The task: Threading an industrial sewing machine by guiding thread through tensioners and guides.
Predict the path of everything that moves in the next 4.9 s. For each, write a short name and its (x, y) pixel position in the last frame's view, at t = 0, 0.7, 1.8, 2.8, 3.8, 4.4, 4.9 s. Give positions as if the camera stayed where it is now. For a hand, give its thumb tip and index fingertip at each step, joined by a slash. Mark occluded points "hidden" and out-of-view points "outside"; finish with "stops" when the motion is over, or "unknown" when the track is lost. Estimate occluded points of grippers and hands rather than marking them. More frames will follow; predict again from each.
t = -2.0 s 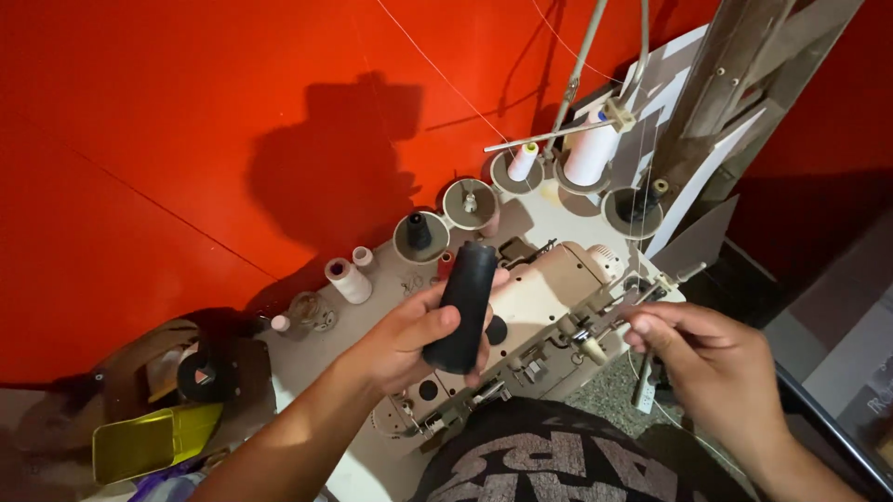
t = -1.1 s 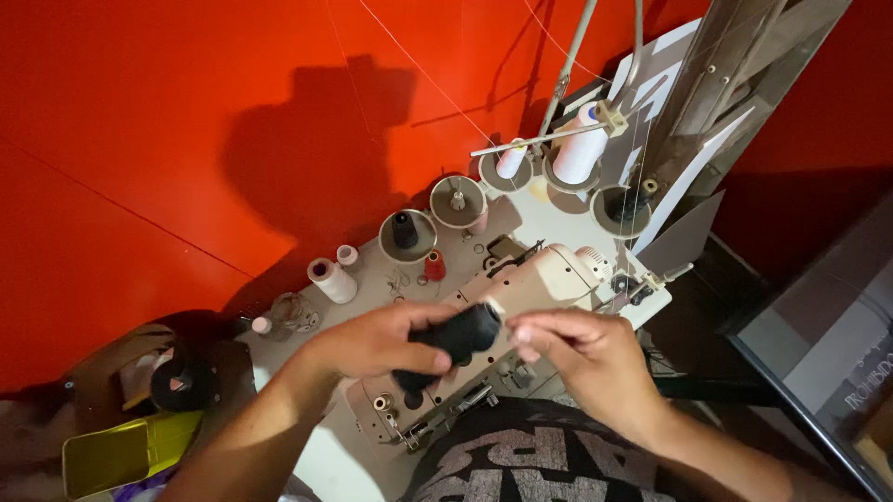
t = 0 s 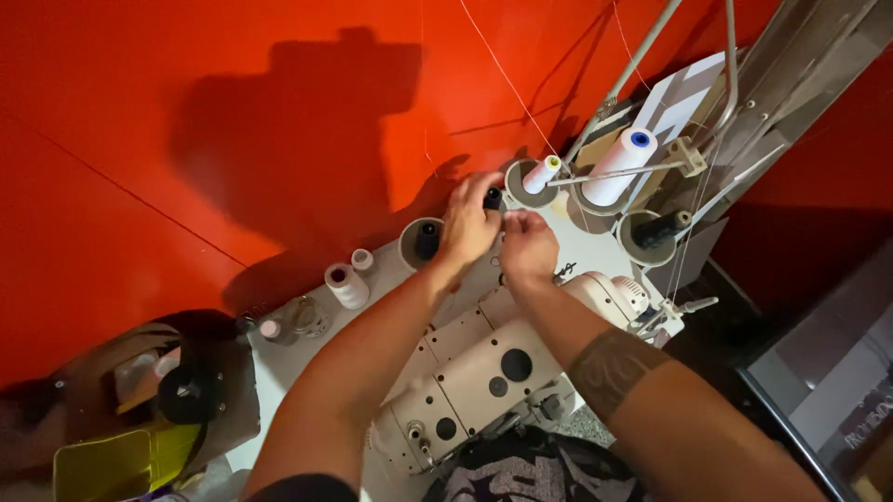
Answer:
left hand: (489, 211)/(498, 174) (531, 255)/(537, 250) (549, 289)/(554, 287) (542, 341)/(560, 351) (468, 263)/(477, 281) (429, 285)/(455, 312) (447, 293)/(467, 329)
right hand: (509, 218)/(506, 225) (542, 261)/(529, 267) (563, 306)/(562, 291) (544, 239)/(485, 269) (518, 323)/(504, 291) (460, 271)/(474, 287) (470, 272)/(481, 269)

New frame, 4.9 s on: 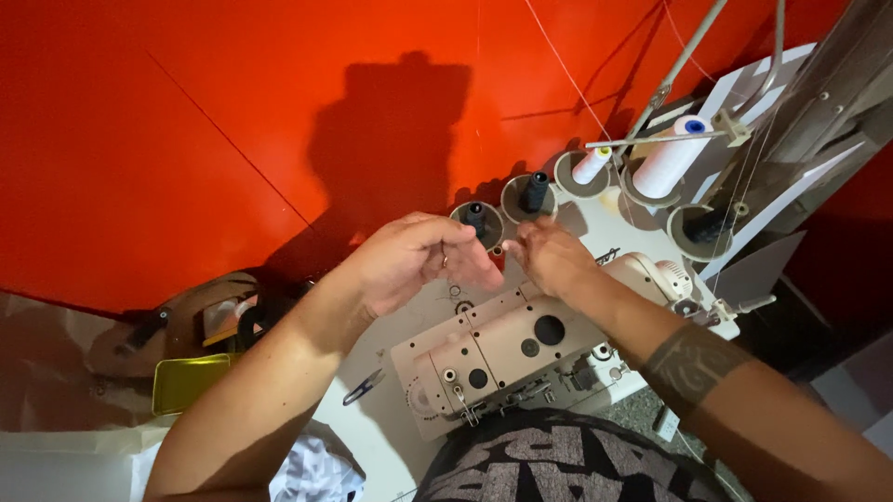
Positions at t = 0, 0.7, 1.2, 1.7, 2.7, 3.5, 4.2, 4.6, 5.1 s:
white thread strand: hidden hidden hidden hidden (571, 74) (573, 70) (581, 53) (607, 55) (630, 64)
left hand: (480, 229)/(495, 260) (493, 231)/(501, 247) (549, 227)/(543, 215) (544, 175)/(548, 168) (556, 93)/(559, 90) (554, 45)/(561, 37) (565, 46)/(549, 16) (605, 62)/(560, 51) (613, 65)/(618, 62)
right hand: (509, 245)/(521, 246) (525, 238)/(519, 255) (562, 214)/(545, 233) (723, 258)/(705, 244) (590, 64)/(601, 63) (581, 71)/(595, 72) (583, 71)/(592, 60) (628, 69)/(593, 25) (651, 56)/(660, 50)

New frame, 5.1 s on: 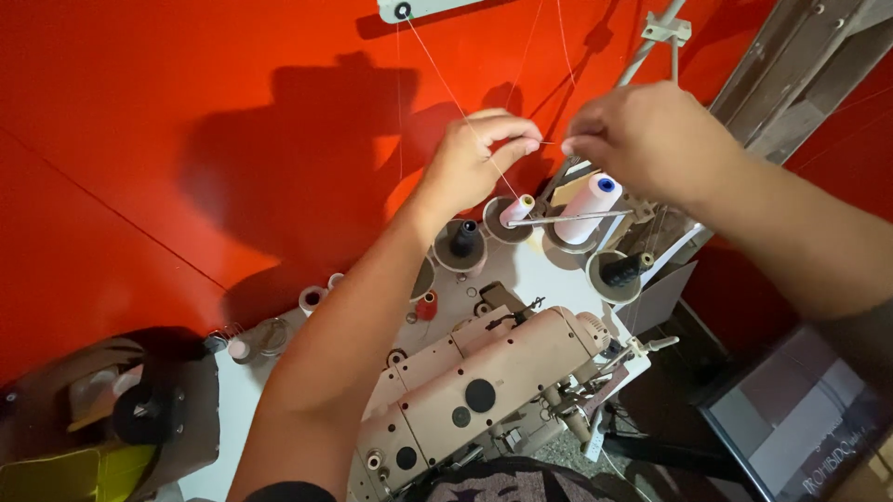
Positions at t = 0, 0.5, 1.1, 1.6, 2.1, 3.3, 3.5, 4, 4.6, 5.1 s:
white thread strand: (550, 142) (546, 146) (536, 154) (528, 142) (532, 129) (539, 114) (539, 119) (535, 125) (530, 132) (521, 120)
left hand: (535, 144)/(539, 140) (540, 137)/(541, 150) (526, 138)/(528, 146) (517, 138)/(525, 108) (527, 142)/(529, 133) (530, 123)/(536, 115) (531, 124)/(516, 105) (531, 133)/(536, 130) (521, 128)/(520, 137) (509, 111)/(511, 121)
right hand: (569, 138)/(576, 130) (545, 153)/(556, 158) (558, 141)/(559, 132) (531, 152)/(533, 154) (530, 123)/(534, 139) (543, 123)/(547, 113) (539, 127)/(547, 111) (537, 135)/(552, 121) (541, 136)/(544, 130) (551, 133)/(550, 118)

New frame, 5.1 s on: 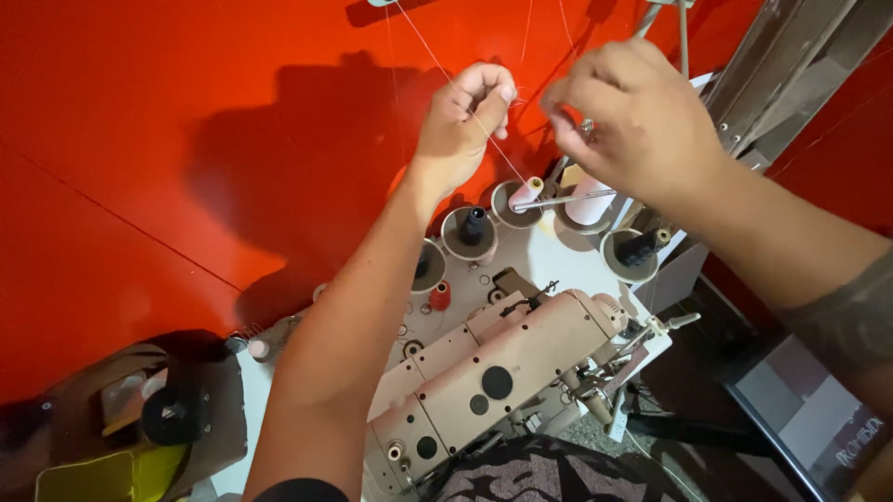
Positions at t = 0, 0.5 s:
right hand: (554, 112)/(551, 95) (534, 104)/(543, 95)

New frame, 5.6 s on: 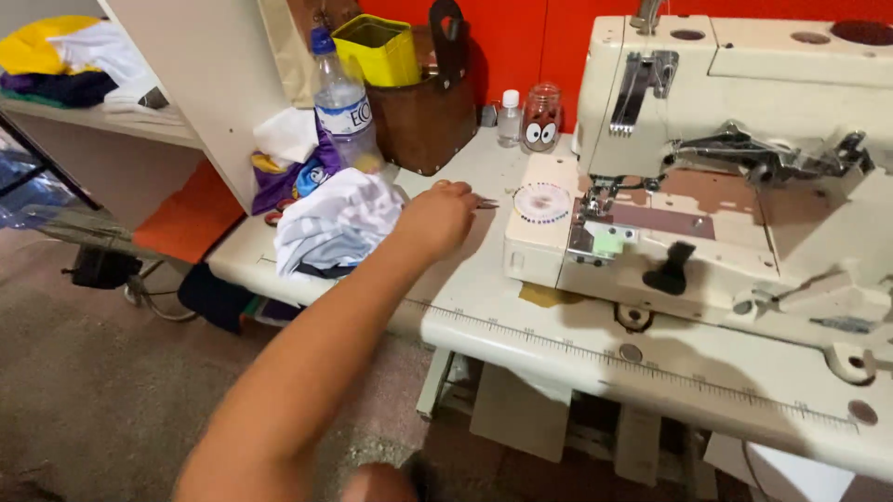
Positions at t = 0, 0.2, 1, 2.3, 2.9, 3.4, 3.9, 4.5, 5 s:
blue thread snips: (480, 204) (481, 218) hidden (456, 194) (445, 186) (439, 198) stops
round white plastic case: (543, 204) (543, 204) (436, 184) hidden hidden hidden hidden hidden hidden
left hand: (466, 223)/(465, 220) (474, 221)/(469, 225) (450, 187)/(449, 182) (489, 404)/(490, 423) (454, 197)/(446, 199) (570, 235)/(550, 227) (545, 236)/(557, 238) (552, 236)/(562, 224) (572, 226)/(551, 241)

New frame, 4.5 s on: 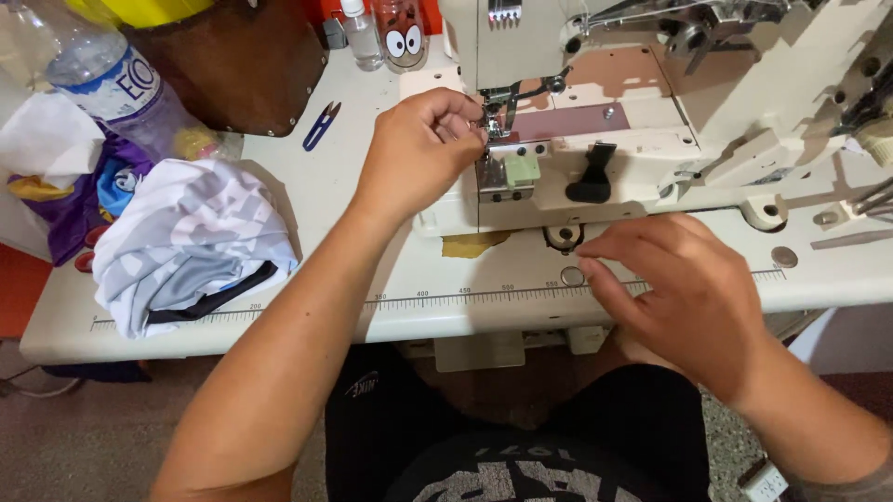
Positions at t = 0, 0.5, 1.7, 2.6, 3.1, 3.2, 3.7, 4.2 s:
white thread strand: (487, 137) (499, 122) (482, 168) (463, 236) (471, 246) (472, 240) (481, 151) (464, 203)
left hand: (475, 142)/(482, 122) (495, 120)/(475, 148) (482, 201)/(484, 206) (484, 159)/(455, 135) (482, 135)/(473, 141) (476, 137)/(475, 145) (468, 162)/(470, 163) (434, 238)/(438, 244)
right hand: (586, 259)/(585, 251) (561, 288)/(560, 285) (491, 145)/(493, 144) (432, 306)/(434, 298) (473, 318)/(472, 307) (478, 308)/(475, 294) (495, 150)/(498, 137) (489, 133)/(504, 145)

